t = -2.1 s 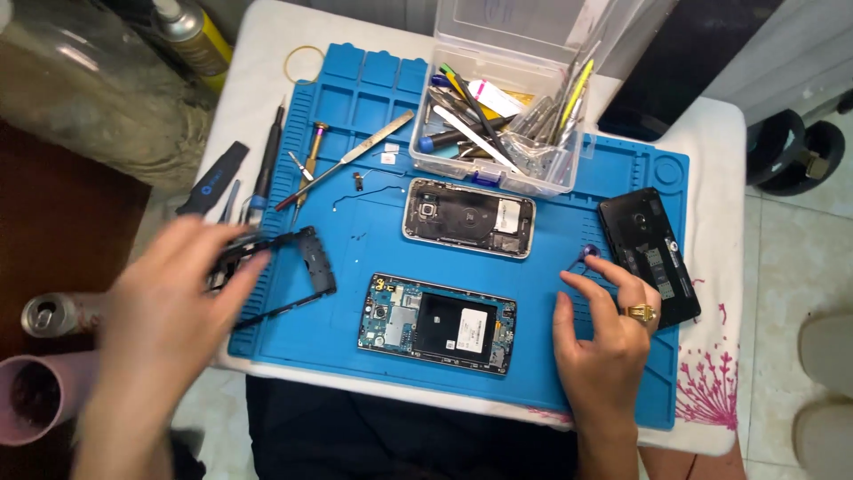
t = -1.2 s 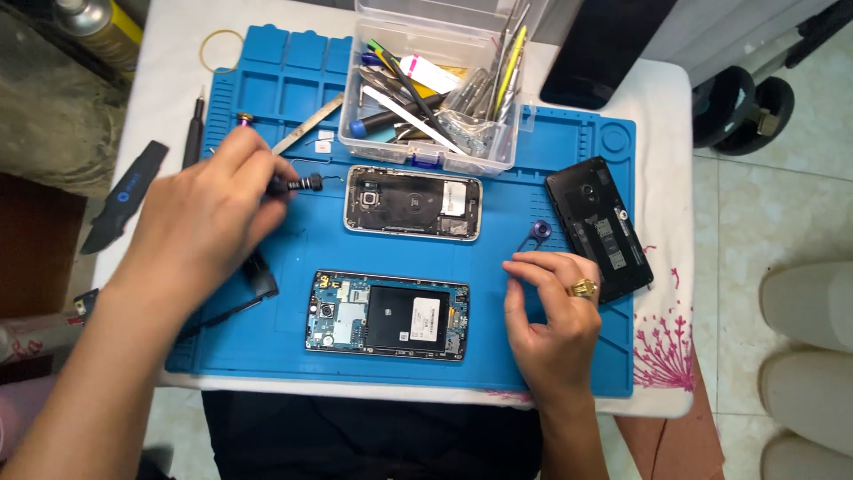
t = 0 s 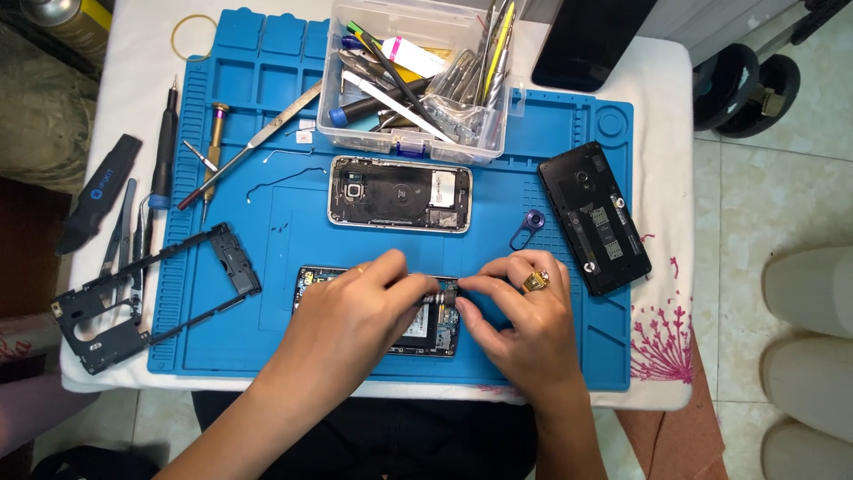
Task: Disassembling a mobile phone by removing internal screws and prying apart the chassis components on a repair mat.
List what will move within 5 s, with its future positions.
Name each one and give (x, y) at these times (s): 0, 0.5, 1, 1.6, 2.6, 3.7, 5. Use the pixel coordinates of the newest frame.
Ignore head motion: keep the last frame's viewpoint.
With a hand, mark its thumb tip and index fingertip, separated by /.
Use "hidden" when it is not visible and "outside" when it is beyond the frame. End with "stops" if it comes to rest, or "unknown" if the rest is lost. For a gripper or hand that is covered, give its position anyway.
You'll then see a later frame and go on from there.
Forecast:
black precision screwdriver: (431, 297) hidden hidden hidden (144, 271) (180, 279) (187, 294)
black plastic phone midframe: (157, 296) (157, 296) (157, 296) (157, 296) (172, 291) (492, 379) (543, 375)
left hand: (418, 297)/(424, 285) (392, 312)/(434, 289) (395, 303)/(431, 292) (398, 305)/(425, 288) (193, 342)/(152, 243) (202, 270)/(182, 254) (479, 237)/(501, 234)
right hand: (459, 296)/(465, 286) (452, 294)/(458, 290) (451, 292)/(458, 293) (453, 294)/(456, 295) (490, 290)/(466, 288) (559, 375)/(501, 303) (574, 356)/(547, 325)

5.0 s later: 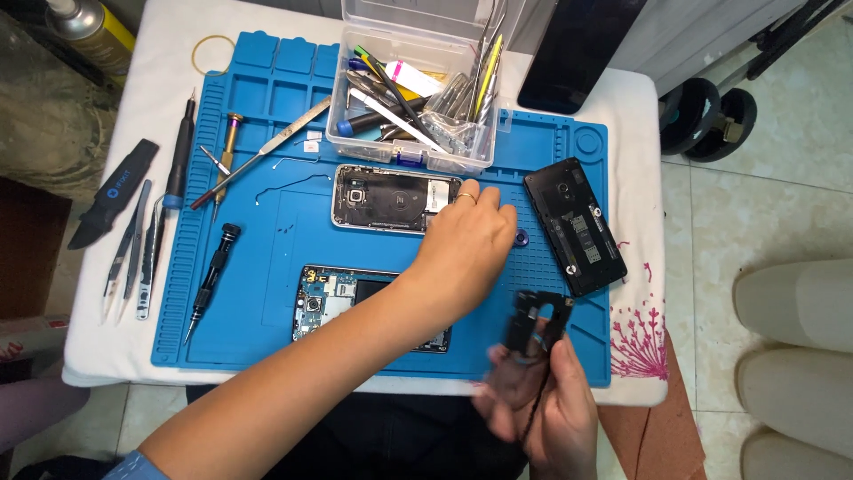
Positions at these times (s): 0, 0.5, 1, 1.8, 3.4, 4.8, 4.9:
black plastic phone midframe: (533, 357) (572, 369) (505, 372) (466, 377) (433, 360) (419, 381) (418, 381)
blue camera lens cover: (521, 240) (520, 257) (469, 327) (471, 351) (432, 360) hidden hidden
left hand: (473, 239)/(493, 236) (466, 251)/(490, 255) (456, 347)/(442, 342) (465, 370)/(458, 352) (427, 349)/(425, 326) (413, 362)/(416, 358) (410, 359)/(413, 358)
right hand: (561, 348)/(536, 320) (552, 343)/(551, 377) (474, 316)/(451, 348) (525, 407)/(442, 307) (438, 375)/(420, 368) (427, 375)/(439, 386) (427, 375)/(438, 382)

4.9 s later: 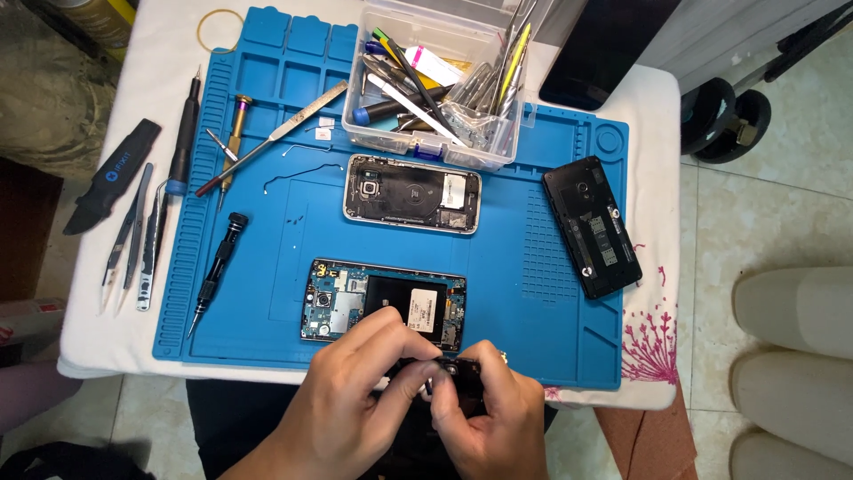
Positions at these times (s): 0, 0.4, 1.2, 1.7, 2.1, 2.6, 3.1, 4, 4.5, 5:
black plastic phone midframe: (440, 387) (426, 358) (413, 382) (368, 424) (363, 406) (393, 336) (371, 306) (375, 304) (380, 314) (388, 337)
opened phone with teal circuit board: (385, 297) (385, 297) (385, 297) (385, 297) (385, 297) (385, 297) (385, 297) (374, 304) (379, 314) (387, 337)
blue camera lens cover: hidden (415, 356) (412, 376) (364, 385) (323, 393) (361, 323) (334, 304) (332, 298) (335, 309) (337, 337)
left hand: (430, 362)/(433, 362) (404, 333)/(410, 322) (384, 371)/(399, 359) (349, 403)/(348, 396) (363, 403)/(344, 365) (287, 312)/(297, 272) (342, 356)/(323, 278) (335, 340)/(327, 263) (336, 338)/(325, 254) (316, 314)/(330, 306)
right hand: (441, 376)/(452, 383) (433, 377)/(455, 385) (435, 426)/(420, 374) outside/(390, 378) (397, 469)/(421, 359) (410, 388)/(433, 314) (400, 350)/(394, 289) (421, 353)/(420, 280) (418, 379)/(412, 280) (465, 347)/(451, 330)

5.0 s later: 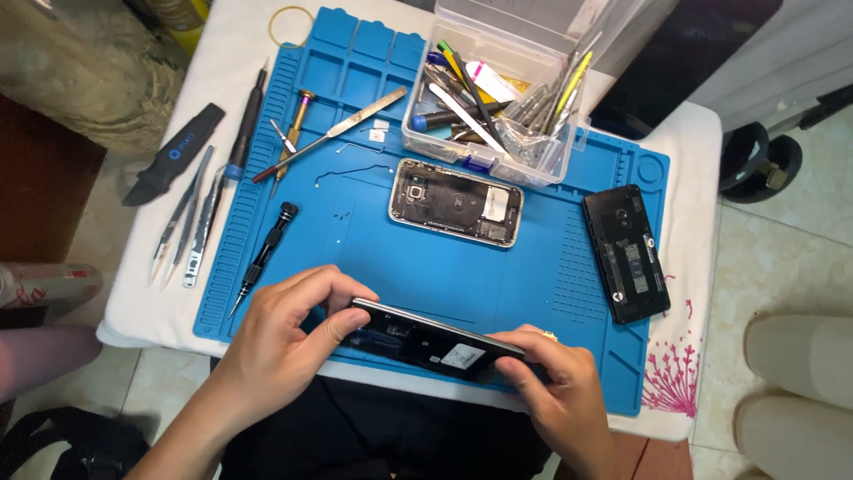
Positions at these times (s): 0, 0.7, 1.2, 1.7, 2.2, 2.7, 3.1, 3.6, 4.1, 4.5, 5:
black precision screwdriver: (263, 255) (263, 255) (263, 255) (263, 255) (263, 255) (263, 255) (263, 255) (263, 255) (262, 253) (258, 238) (284, 184)
black plastic phone midframe: (426, 341) (416, 351) (433, 309) (439, 323) (437, 349) (426, 350) (423, 315) (427, 296) (398, 288) stops
opened phone with teal circuit board: (426, 341) (412, 345) (431, 305) (437, 319) (438, 346) (428, 348) (426, 317) (426, 303) (421, 298) stops
blue camera lens cover: (377, 336) (349, 333) (396, 272) (397, 292) (381, 333) (371, 345) (372, 310) (379, 293) stops
left hand: (364, 311)/(375, 305) (335, 278)/(351, 282) (407, 336)/(407, 332) (372, 315)/(389, 305) (354, 308)/(380, 317) (351, 300)/(356, 327) (355, 276)/(366, 266) (369, 263)/(378, 245) (282, 252)/(264, 232) (273, 234)/(248, 234) (291, 188)/(264, 157)
right hand: (499, 359)/(484, 340) (462, 389)/(439, 380) (457, 375)/(424, 393) (468, 382)/(432, 415) (483, 387)/(461, 425) (501, 366)/(485, 367) (506, 332)/(495, 352) (495, 320)/(504, 306) (429, 327)/(448, 291) (377, 328)/(381, 281) (377, 327)/(381, 280)

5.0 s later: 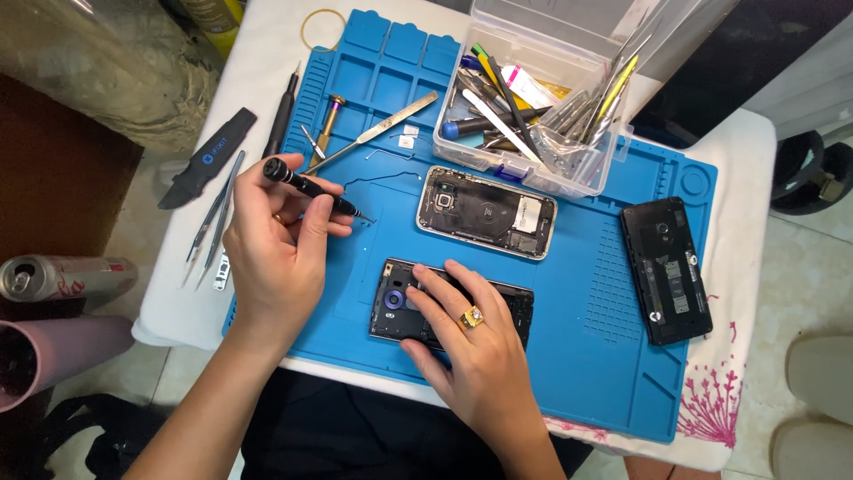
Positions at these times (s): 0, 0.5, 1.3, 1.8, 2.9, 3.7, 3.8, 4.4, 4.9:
black precision screwdriver: (317, 192) (312, 215) (384, 283) (389, 281) hidden hidden hidden hidden hidden
left hand: (324, 196)/(298, 164) (325, 223)/(281, 174) (392, 302)/(375, 270) (396, 301)/(379, 269) (414, 300)/(419, 287) (408, 292)/(415, 279) (413, 299)/(414, 277) (418, 296)/(412, 271) (419, 299)/(419, 279)

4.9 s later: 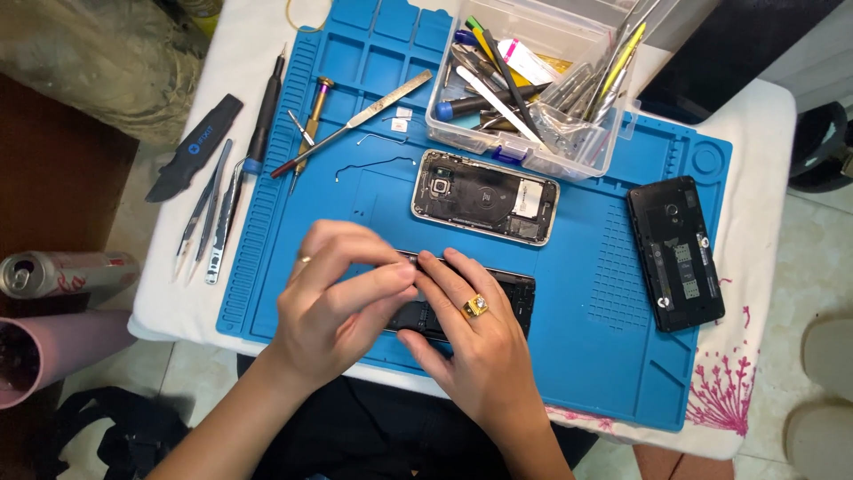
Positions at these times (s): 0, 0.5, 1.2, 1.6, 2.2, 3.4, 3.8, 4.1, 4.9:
black precision screwdriver: hidden hidden hidden hidden (285, 193) (312, 218) (316, 216) (317, 213) hidden
left hand: (410, 290)/(409, 269) (408, 287)/(404, 273) (405, 290)/(411, 271) (407, 291)/(400, 271) (284, 195)/(230, 152) (305, 217)/(262, 164) (315, 215)/(277, 161) (318, 213)/(280, 161) (376, 263)/(399, 239)

